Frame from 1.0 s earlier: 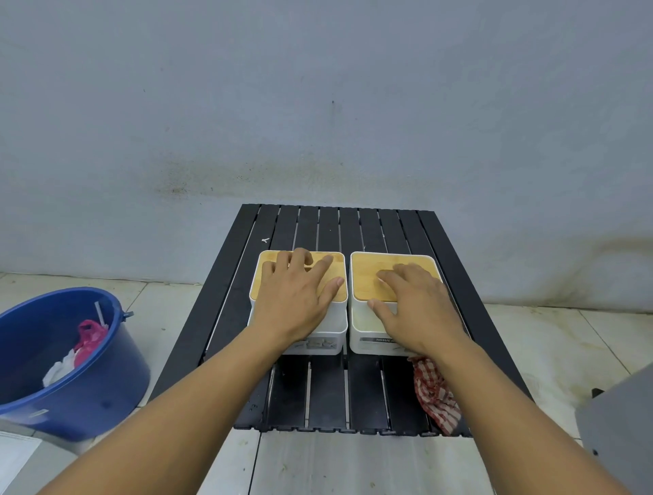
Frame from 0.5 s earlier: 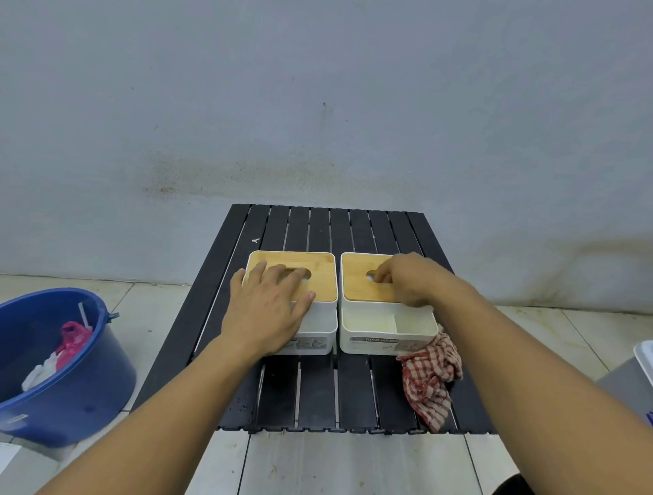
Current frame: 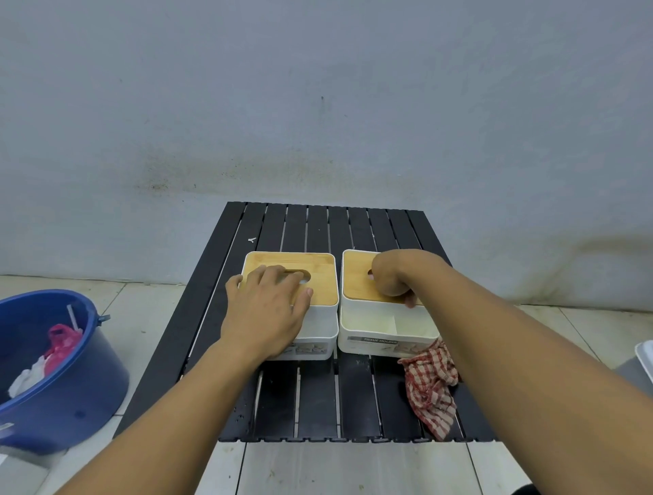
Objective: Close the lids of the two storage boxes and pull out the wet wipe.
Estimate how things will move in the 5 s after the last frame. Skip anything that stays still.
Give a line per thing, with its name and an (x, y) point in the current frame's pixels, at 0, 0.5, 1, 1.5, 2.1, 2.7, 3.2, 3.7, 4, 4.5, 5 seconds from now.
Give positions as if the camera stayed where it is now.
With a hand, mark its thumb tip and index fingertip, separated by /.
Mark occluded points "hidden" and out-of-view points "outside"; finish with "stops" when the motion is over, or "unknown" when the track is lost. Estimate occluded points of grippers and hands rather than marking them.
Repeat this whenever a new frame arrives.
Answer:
cream box with bamboo lid: (388, 301) (388, 300) (388, 300) (384, 300) (372, 300) (372, 300) (372, 300) (372, 300) (372, 300) (372, 300) (384, 305)
white wet wipe: hidden (375, 275) (395, 264) (376, 269) stops
left hand: (305, 287)/(307, 276) (303, 283)/(306, 275) (313, 299)/(306, 273) (289, 300)/(296, 272) (284, 313)/(269, 246) (291, 308)/(256, 256) (289, 305)/(256, 255) (288, 305)/(257, 256) (287, 304)/(257, 257) (284, 304)/(258, 253) (301, 293)/(267, 246)
right hand: (390, 284)/(384, 273) (389, 277)/(388, 282) (401, 241)/(398, 238) (367, 301)/(358, 278) (350, 280)/(325, 265) (300, 290)/(290, 291) (296, 289)/(294, 286) (273, 276)/(274, 278) (277, 279)/(274, 282) (305, 245)/(295, 237) (369, 298)/(395, 257)

